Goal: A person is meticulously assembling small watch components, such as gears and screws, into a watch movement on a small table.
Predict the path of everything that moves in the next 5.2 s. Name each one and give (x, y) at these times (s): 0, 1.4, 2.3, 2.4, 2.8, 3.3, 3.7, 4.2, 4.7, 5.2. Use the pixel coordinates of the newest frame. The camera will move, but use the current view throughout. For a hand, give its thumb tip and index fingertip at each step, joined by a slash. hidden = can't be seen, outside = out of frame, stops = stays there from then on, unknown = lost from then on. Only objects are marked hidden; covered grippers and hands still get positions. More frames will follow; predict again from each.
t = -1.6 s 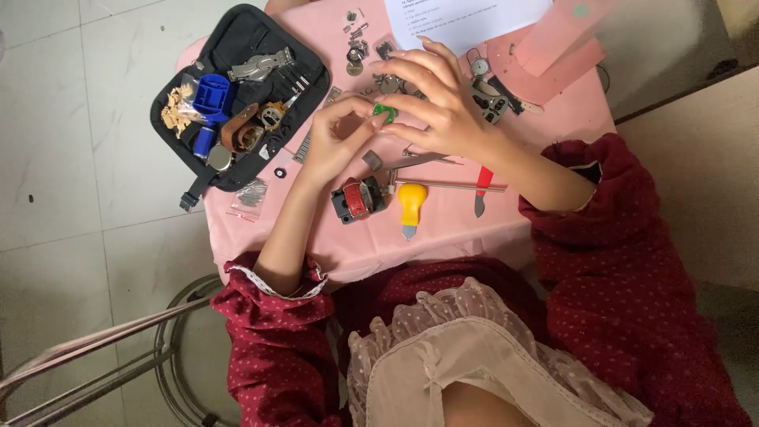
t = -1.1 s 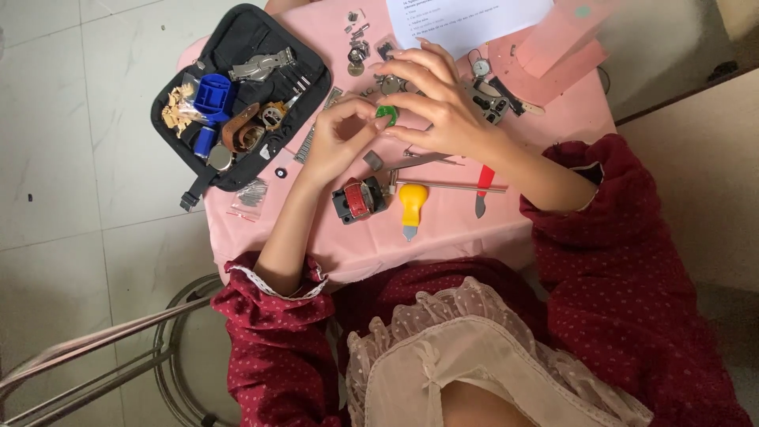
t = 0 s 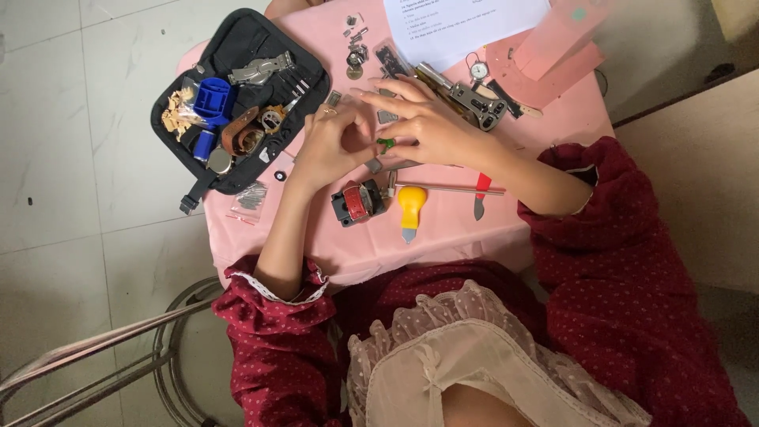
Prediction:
right hand: (390, 155)/(384, 145) (393, 134)/(386, 118) stops

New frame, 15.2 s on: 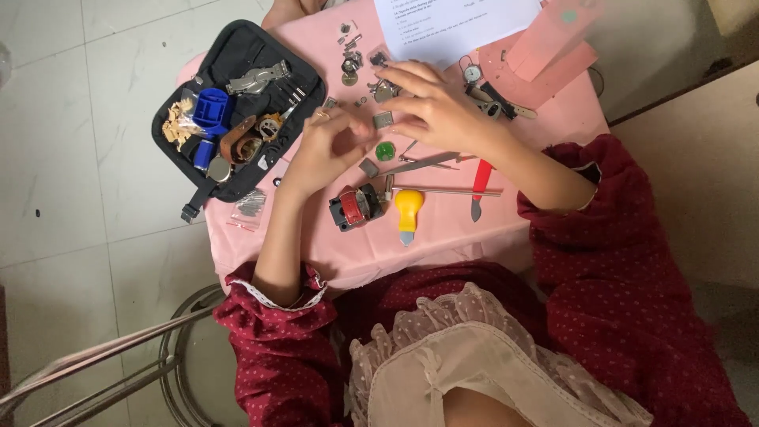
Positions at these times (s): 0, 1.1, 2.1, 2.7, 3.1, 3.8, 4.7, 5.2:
metal tweezers: (419, 163) (419, 163) (419, 163) (415, 164) (406, 149) (390, 102) (413, 123) (408, 110)
left hand: (367, 150)/(364, 139) (351, 123)/(345, 114) (353, 124)/(347, 115) (357, 131)/(350, 119) (356, 129)/(349, 118) (357, 129)/(351, 119) (367, 143)/(362, 125) (363, 143)/(363, 128)
right hand: (397, 127)/(384, 111) (407, 106)/(398, 101) (409, 154)/(411, 146) (409, 172)/(412, 163) (400, 149)/(399, 143) (407, 102)/(386, 96) (404, 130)/(412, 123) (405, 112)/(418, 107)

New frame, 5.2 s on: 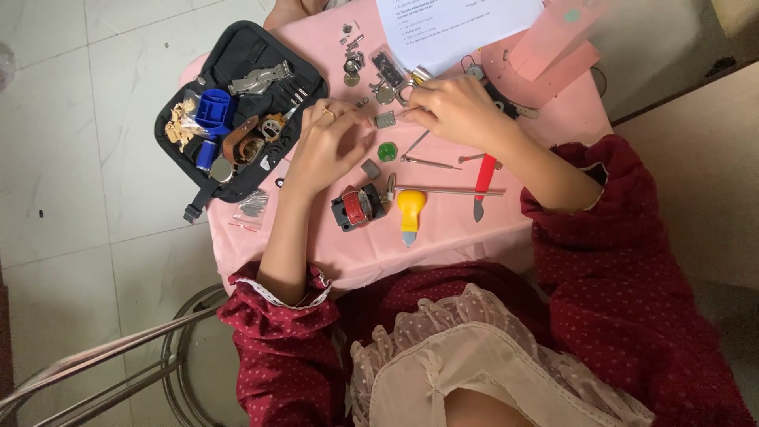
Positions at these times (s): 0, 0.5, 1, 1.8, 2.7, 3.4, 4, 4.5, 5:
metal tweezers: (412, 109) (406, 109) (405, 111) (405, 112) (405, 112) (404, 112) (403, 121) (408, 123) (417, 129)
left hand: (365, 143)/(365, 127) (368, 139)/(366, 121) (370, 138)/(367, 122) (370, 138)/(368, 120) (371, 139)/(369, 120) (385, 153)/(384, 117) (381, 146)/(377, 108) (381, 152)/(374, 105) (380, 164)/(376, 110)
right hand: (408, 112)/(421, 107) (410, 105)/(418, 101) (410, 107)/(416, 105) (408, 110)/(417, 106) (405, 110)/(418, 108) (408, 107)/(415, 105) (404, 114)/(413, 113) (403, 120)/(411, 118) (407, 137)/(419, 134)

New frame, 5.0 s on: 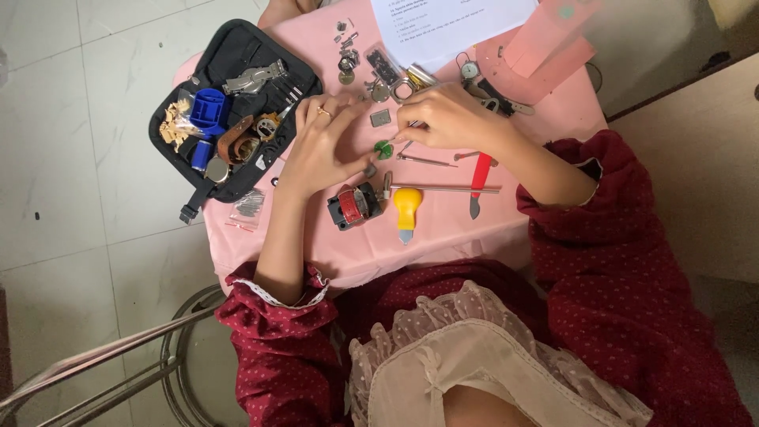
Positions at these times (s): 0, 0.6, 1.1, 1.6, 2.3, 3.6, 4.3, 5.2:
metal tweezers: (413, 126) (413, 123) (414, 121) (414, 120) (414, 119) (416, 123) (414, 142) (415, 142)
right hand: (403, 134)/(415, 131) (407, 129)/(420, 126) (408, 127)/(423, 127) (406, 125)/(421, 124) (403, 127)/(415, 122) (414, 130)/(389, 124) (421, 149)/(389, 148) (424, 150)/(391, 149)

